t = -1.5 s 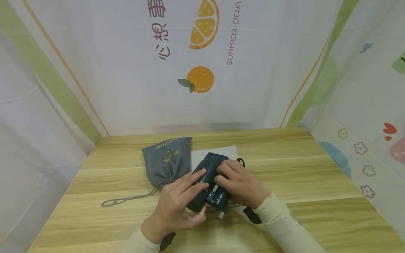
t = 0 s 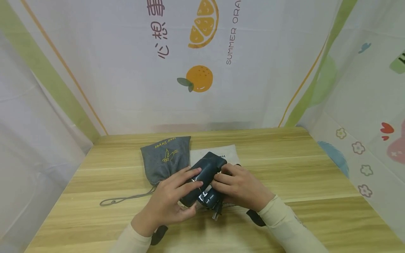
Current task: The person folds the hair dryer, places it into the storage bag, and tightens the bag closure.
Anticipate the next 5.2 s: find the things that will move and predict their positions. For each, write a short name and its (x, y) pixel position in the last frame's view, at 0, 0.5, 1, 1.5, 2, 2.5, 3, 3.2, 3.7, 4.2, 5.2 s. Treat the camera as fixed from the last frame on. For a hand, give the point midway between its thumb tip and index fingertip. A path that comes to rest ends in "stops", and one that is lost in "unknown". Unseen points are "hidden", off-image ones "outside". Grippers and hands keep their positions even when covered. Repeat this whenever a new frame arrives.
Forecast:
dark teal folding hair dryer: (207, 181) (208, 182) (212, 178) (217, 173) (225, 164) (227, 164) (229, 164) (231, 165) (231, 171) (231, 186) (235, 187)
light grey drawstring bag: (220, 156) (220, 156) (220, 156) (220, 156) (220, 156) (212, 177) (211, 175) (212, 175) (214, 175) (216, 164) (217, 163)
left hand: (196, 194) (196, 194) (191, 190) (184, 189) (194, 201) (204, 206) (203, 193) (205, 188) (204, 177) (203, 174) (209, 178)
right hand: (212, 192) (213, 194) (217, 192) (221, 186) (226, 179) (228, 178) (229, 179) (231, 180) (233, 188) (234, 203) (232, 205)

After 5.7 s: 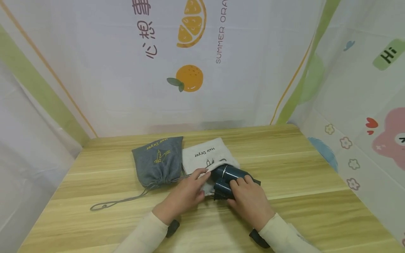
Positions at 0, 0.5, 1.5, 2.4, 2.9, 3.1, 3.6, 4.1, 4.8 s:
dark teal folding hair dryer: (234, 181) (231, 180) (223, 187) (216, 189) stops
left hand: (203, 182) (207, 184) (203, 184) (203, 186) (207, 200) (207, 201) (206, 198) (202, 202) (200, 205)
right hand: (228, 196) (220, 193) (217, 183) (221, 185) (226, 173) (226, 175) (233, 173) (228, 179) (229, 187)

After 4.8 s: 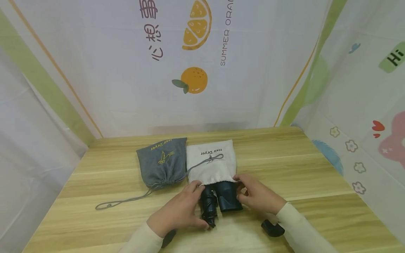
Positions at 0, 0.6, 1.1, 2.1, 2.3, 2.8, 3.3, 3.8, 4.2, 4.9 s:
dark teal folding hair dryer: (220, 193) (219, 193) (218, 192) (218, 188) (218, 188) (217, 190) (215, 192) (214, 187) stops
left hand: (203, 205) (202, 208) (200, 206) (198, 202) (199, 202) (199, 203) (198, 201) (200, 197) (200, 199) (196, 196)

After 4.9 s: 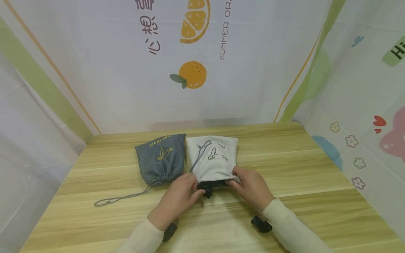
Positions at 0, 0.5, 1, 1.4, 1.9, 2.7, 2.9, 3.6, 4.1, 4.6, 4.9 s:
left hand: (195, 193) (195, 191) (194, 196) (200, 195) (197, 193) (195, 187) (192, 195) (194, 194) (194, 189) (192, 191) (187, 198)
right hand: (228, 183) (228, 183) (224, 185) (224, 187) (223, 184) (221, 181) (220, 179) (225, 184) (226, 183) (226, 184) (231, 191)

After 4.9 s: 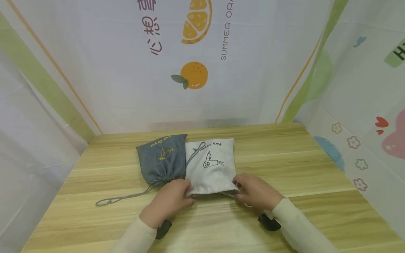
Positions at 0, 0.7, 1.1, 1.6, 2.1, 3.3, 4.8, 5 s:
left hand: (188, 198) (182, 197) (173, 197) (176, 203) (168, 203) (160, 201) (145, 196) (144, 196)
right hand: (232, 192) (236, 190) (236, 187) (239, 186) (240, 184) (252, 188) (266, 183) (268, 182)

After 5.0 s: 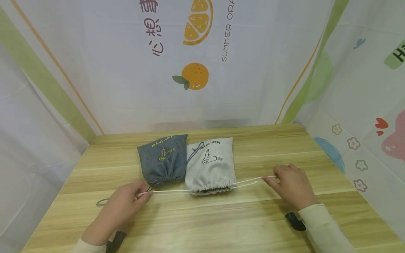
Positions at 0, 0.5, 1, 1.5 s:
left hand: (145, 195) (138, 194) (133, 194) (129, 195)
right hand: (268, 182) (273, 180) (276, 179) (280, 178)

